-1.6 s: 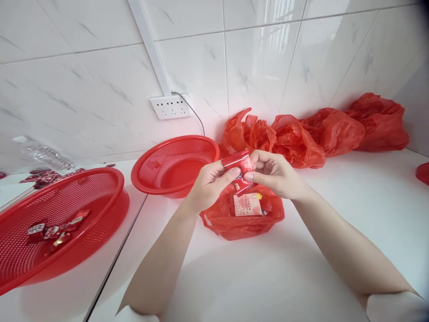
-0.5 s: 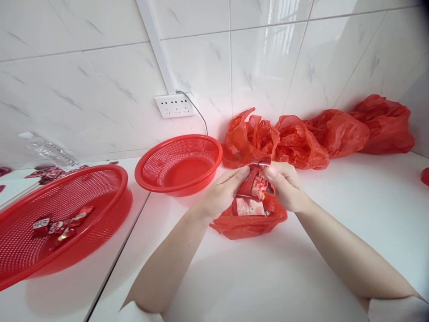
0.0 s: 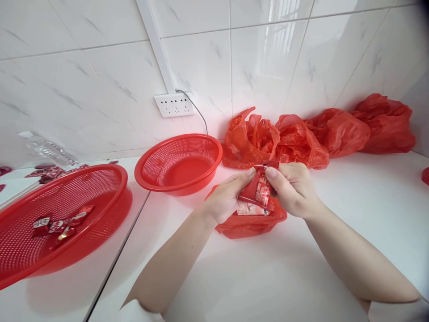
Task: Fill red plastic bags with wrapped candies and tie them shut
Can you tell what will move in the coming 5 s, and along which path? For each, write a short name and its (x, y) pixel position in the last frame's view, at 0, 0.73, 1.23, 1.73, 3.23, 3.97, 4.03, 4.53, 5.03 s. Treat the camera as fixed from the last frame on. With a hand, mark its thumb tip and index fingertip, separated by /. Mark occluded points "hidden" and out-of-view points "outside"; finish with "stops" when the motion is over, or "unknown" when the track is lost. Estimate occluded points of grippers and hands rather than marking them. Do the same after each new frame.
red candy packet: (258, 187) (255, 175) (244, 178) (231, 170) hidden hidden hidden hidden (226, 197)
pink and white packet with yellow flower: (251, 208) (251, 208) (251, 208) (249, 205) (247, 168) (240, 153) (240, 154) (241, 162) (249, 209)
left hand: (254, 169)/(267, 181) (256, 181)/(266, 183) (254, 179)/(258, 186) (233, 177)/(223, 190) (256, 186)/(258, 180) (246, 169)/(248, 161) (246, 169)/(247, 161) (243, 170)/(248, 166) (219, 193)/(210, 198)
right hand: (266, 169)/(280, 195) (268, 157)/(282, 184) (255, 171)/(268, 193) (256, 195)/(257, 196) (251, 176)/(249, 178) (247, 179)/(246, 177) (247, 178)/(245, 177) (249, 177)/(247, 182) (250, 192)/(253, 195)

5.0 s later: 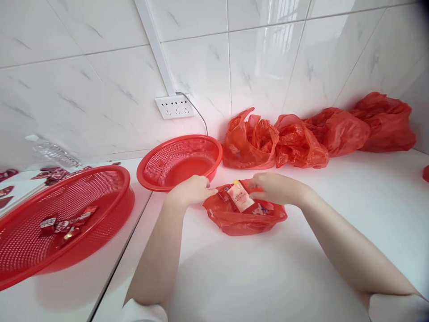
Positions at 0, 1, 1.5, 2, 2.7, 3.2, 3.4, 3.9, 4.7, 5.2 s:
red plastic bag: (245, 213) (245, 213) (245, 213) (245, 213) (245, 213) (245, 213) (247, 210) (238, 168) (227, 179) (255, 202)
red plastic colander basket: (180, 163) (177, 168) (126, 136) outside (7, 253) (48, 238) stops
red plastic colander basket: (64, 221) (36, 232) (95, 201) (152, 171) (155, 167) (165, 163) stops
left hand: (219, 192)/(210, 197) (127, 184)/(119, 192) unknown
right hand: (250, 191)/(253, 194) (205, 181)/(196, 176) (207, 174)/(190, 183) (80, 251)/(74, 266) (86, 247)/(53, 249) (250, 189)/(244, 179) (267, 174)/(258, 173) (288, 143)/(277, 147) (261, 172)/(258, 172) (293, 144)/(289, 149)

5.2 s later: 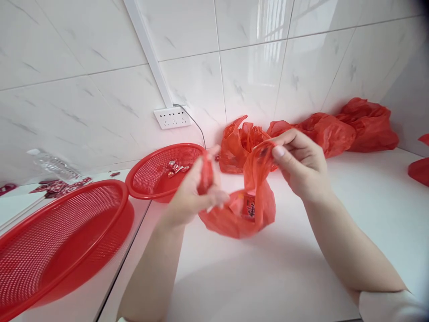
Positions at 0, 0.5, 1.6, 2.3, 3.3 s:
red plastic bag: (241, 202) (237, 241) (223, 224) (235, 214) (418, 148)
left hand: (233, 197)/(223, 151) (244, 183)/(250, 211) (233, 180)/(238, 191) (219, 177)/(232, 171) (215, 183)/(209, 192)
right hand: (274, 151)/(273, 155) (248, 187)/(241, 184) (243, 170)/(235, 159) (252, 159)/(255, 163) (255, 177)/(256, 169)

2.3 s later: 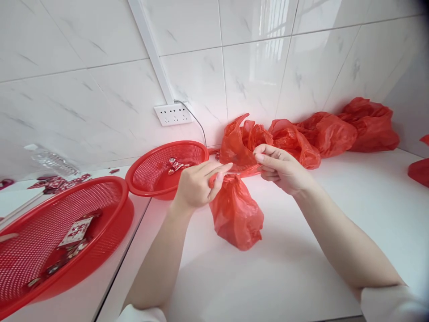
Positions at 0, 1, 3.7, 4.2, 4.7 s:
red plastic bag: (237, 211) (424, 161) stops
left hand: (221, 174)/(235, 168) (216, 181)/(210, 189) unknown
right hand: (256, 156)/(258, 160) (256, 175)/(258, 167) (336, 216)/(300, 205) (266, 140)/(271, 131) (253, 152)/(249, 148)

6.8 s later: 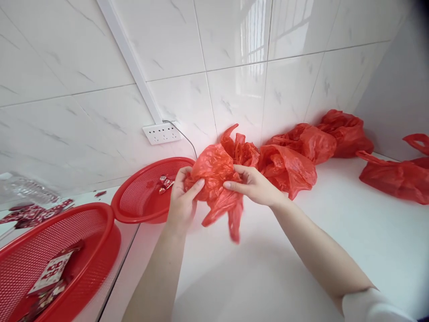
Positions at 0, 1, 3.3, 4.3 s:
red plastic colander basket: (153, 190) (153, 190) (153, 190) (171, 182)
red plastic bag: (216, 182) (233, 219) (222, 237) (222, 239)
small red candy with round logo: hidden hidden (178, 187) (196, 201)
red and white wrapped candy: hidden hidden (167, 188) (177, 173)
left hand: (202, 179)/(196, 170) (242, 259)/(240, 235) (213, 254)/(214, 225) (188, 217)/(186, 214)
right hand: (227, 182)/(220, 174) (230, 274)/(217, 253) unknown

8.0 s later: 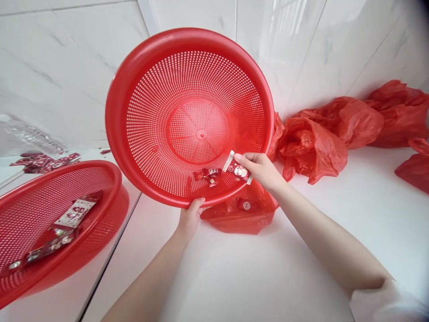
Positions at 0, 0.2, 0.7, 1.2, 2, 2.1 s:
red plastic colander basket: (190, 120) (197, 124) (191, 123) (193, 123) (186, 129) (203, 128)
red and white wrapped candy: (239, 168) (239, 173) (232, 204) stops
small dark red wrapped candy: (212, 182) (214, 183) (210, 181) (230, 182) hidden hidden
dark red candy with white label: (210, 173) (212, 174) (207, 174) (209, 173) (212, 172) (219, 175)
right hand: (234, 158)/(239, 170) (232, 160)/(244, 174) (227, 185)/(230, 189) (226, 188)/(218, 181) (231, 173)/(228, 175) (226, 182)/(219, 172)

